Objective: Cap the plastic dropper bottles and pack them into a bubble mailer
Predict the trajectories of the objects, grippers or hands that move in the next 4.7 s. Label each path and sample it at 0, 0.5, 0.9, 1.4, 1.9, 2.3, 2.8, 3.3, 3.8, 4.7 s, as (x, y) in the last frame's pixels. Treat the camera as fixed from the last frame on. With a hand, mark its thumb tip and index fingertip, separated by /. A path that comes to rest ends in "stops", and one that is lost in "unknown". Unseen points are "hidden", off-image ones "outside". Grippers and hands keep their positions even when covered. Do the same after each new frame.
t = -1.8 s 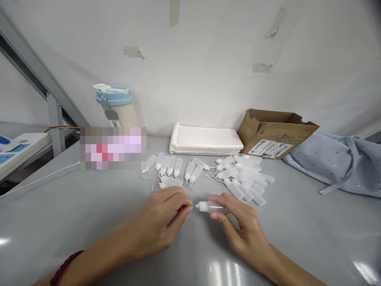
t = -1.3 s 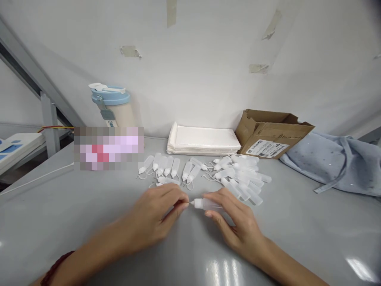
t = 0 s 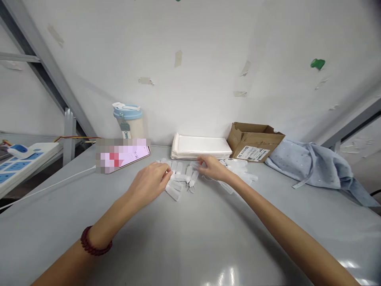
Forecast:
translucent plastic dropper bottle: (197, 165) (220, 179) (218, 181) (216, 185) (214, 190) (214, 190) (215, 189) (213, 198) (214, 194) (213, 197)
left hand: (171, 171)/(170, 179) (199, 200)/(202, 189) (194, 195)/(195, 201) (193, 194)/(196, 202) (194, 197)/(197, 203) (194, 197)/(198, 203) (194, 197)/(198, 203) (190, 206)/(189, 218) (193, 201)/(195, 205) (192, 203)/(197, 207)
right hand: (196, 165)/(195, 160) (222, 183)/(218, 176) (219, 186)/(217, 183) (217, 190)/(215, 186) (213, 195)/(212, 191) (214, 195)/(212, 190) (214, 194)/(213, 189) (213, 204)/(209, 197) (213, 201)/(210, 195) (211, 203)/(208, 200)

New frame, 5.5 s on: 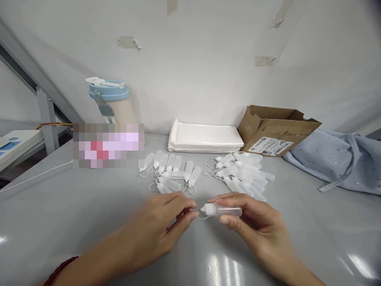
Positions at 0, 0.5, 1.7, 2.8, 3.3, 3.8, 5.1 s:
translucent plastic dropper bottle: (222, 210) (220, 215) (216, 213) (174, 163) hidden hidden hidden
translucent plastic dropper bottle: (233, 186) (233, 186) (233, 186) (232, 186) (230, 191) (220, 196) (215, 206)
left hand: (192, 212)/(199, 214) (191, 217)/(198, 223) (189, 217)/(196, 222) (159, 166)/(160, 171) unknown
right hand: (220, 216)/(217, 209) (217, 219)/(213, 212) (215, 219)/(209, 212) (231, 186)/(228, 180) (232, 192)/(228, 188) (225, 190)/(219, 190) (222, 199)/(211, 200)

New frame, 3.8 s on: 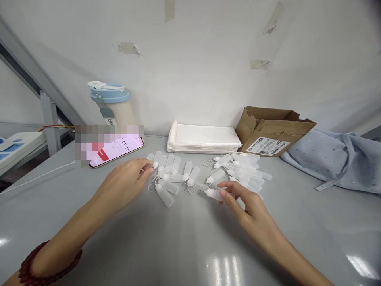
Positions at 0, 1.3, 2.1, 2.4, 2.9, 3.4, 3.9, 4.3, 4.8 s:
translucent plastic dropper bottle: (217, 195) (211, 203) (209, 204) (208, 207) (208, 210) (209, 208) (209, 210) (209, 212) (209, 213)
right hand: (222, 189)/(217, 189) (218, 197)/(208, 198) (216, 202)/(208, 203) (215, 205)/(206, 206) (213, 209)/(203, 209) (215, 210)/(206, 205) (212, 211)/(203, 208) (210, 211)/(202, 210) (209, 213)/(201, 212)

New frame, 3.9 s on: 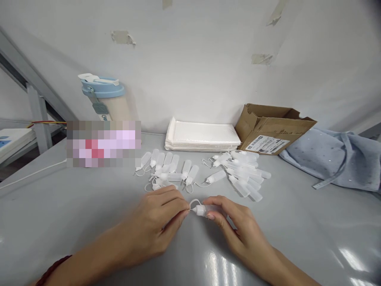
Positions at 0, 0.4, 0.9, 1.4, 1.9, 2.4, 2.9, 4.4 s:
translucent plastic dropper bottle: (208, 211) (208, 213) (208, 214) (207, 213) (208, 211) (191, 185) (180, 185) (183, 187)
translucent plastic dropper bottle: (216, 177) (216, 177) (216, 177) (216, 177) (216, 177) (216, 177) (218, 181) (212, 203)
left hand: (184, 211)/(191, 218) (186, 214)/(191, 222) (187, 215)/(192, 222) (188, 214)/(190, 221) (185, 209)/(189, 215) (172, 187)/(172, 191) (166, 180)/(165, 182) (182, 198)/(191, 201)
right hand: (211, 211)/(202, 208) (210, 212)/(201, 210) (209, 213)/(200, 213) (209, 213)/(200, 211) (208, 213)/(201, 211) (218, 193)/(212, 179) (224, 189)/(211, 177) (219, 208)/(203, 197)

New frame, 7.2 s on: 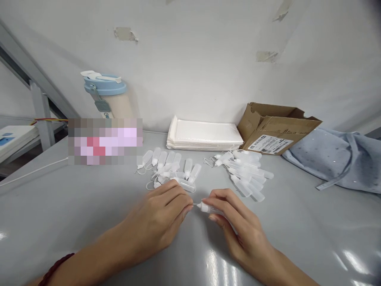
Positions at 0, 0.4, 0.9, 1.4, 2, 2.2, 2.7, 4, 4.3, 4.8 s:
translucent plastic dropper bottle: (211, 208) (212, 210) (212, 210) (214, 207) (212, 212) (212, 211) (192, 174) stops
translucent plastic dropper bottle: (241, 187) (241, 187) (241, 187) (241, 187) (241, 187) (241, 187) (242, 187) (215, 202) (212, 208) (209, 207)
left hand: (187, 207)/(193, 212) (188, 209)/(196, 214) (190, 208)/(196, 215) (189, 204)/(195, 208) (189, 209)/(199, 216) (185, 209)/(200, 216) (171, 173)/(177, 174) (186, 195)/(193, 176) (183, 187)/(187, 181) (186, 193)/(194, 196)
right hand: (218, 215)/(202, 203) (218, 217)/(202, 206) (216, 217)/(202, 206) (219, 213)/(206, 202) (217, 219)/(203, 207) (216, 218)/(202, 208) (233, 184)/(231, 177) (221, 211)/(209, 197) (218, 214)/(204, 201) (217, 217)/(202, 203)

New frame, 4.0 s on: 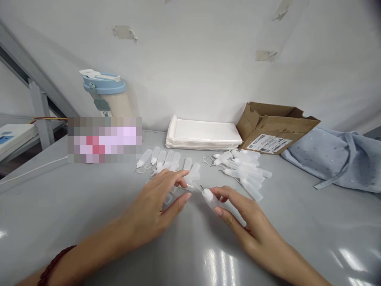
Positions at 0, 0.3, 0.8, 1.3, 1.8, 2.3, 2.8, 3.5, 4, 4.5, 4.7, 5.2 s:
translucent plastic dropper bottle: (213, 200) (210, 206) (207, 205) (207, 207) (211, 205) (210, 205) (211, 208) (211, 210) (212, 211) (210, 213) (209, 213) (212, 209)
left hand: (184, 194)/(191, 175) (182, 186)/(186, 180) (185, 191)/(193, 195) (185, 193)/(195, 197) (186, 200)/(197, 204) (186, 201)/(199, 202) (187, 203)/(193, 209) (189, 207)/(200, 212) (190, 209)/(196, 207) (193, 210)/(199, 219) (192, 210)/(200, 218) (188, 205)/(196, 210)
right hand: (218, 209)/(207, 195) (216, 212)/(202, 200) (215, 215)/(200, 202) (215, 216)/(201, 205) (218, 212)/(203, 201) (216, 214)/(201, 203) (217, 215)/(202, 204) (216, 218)/(200, 207) (218, 223)/(203, 208) (215, 222)/(201, 210) (216, 223)/(202, 211) (218, 219)/(204, 205)

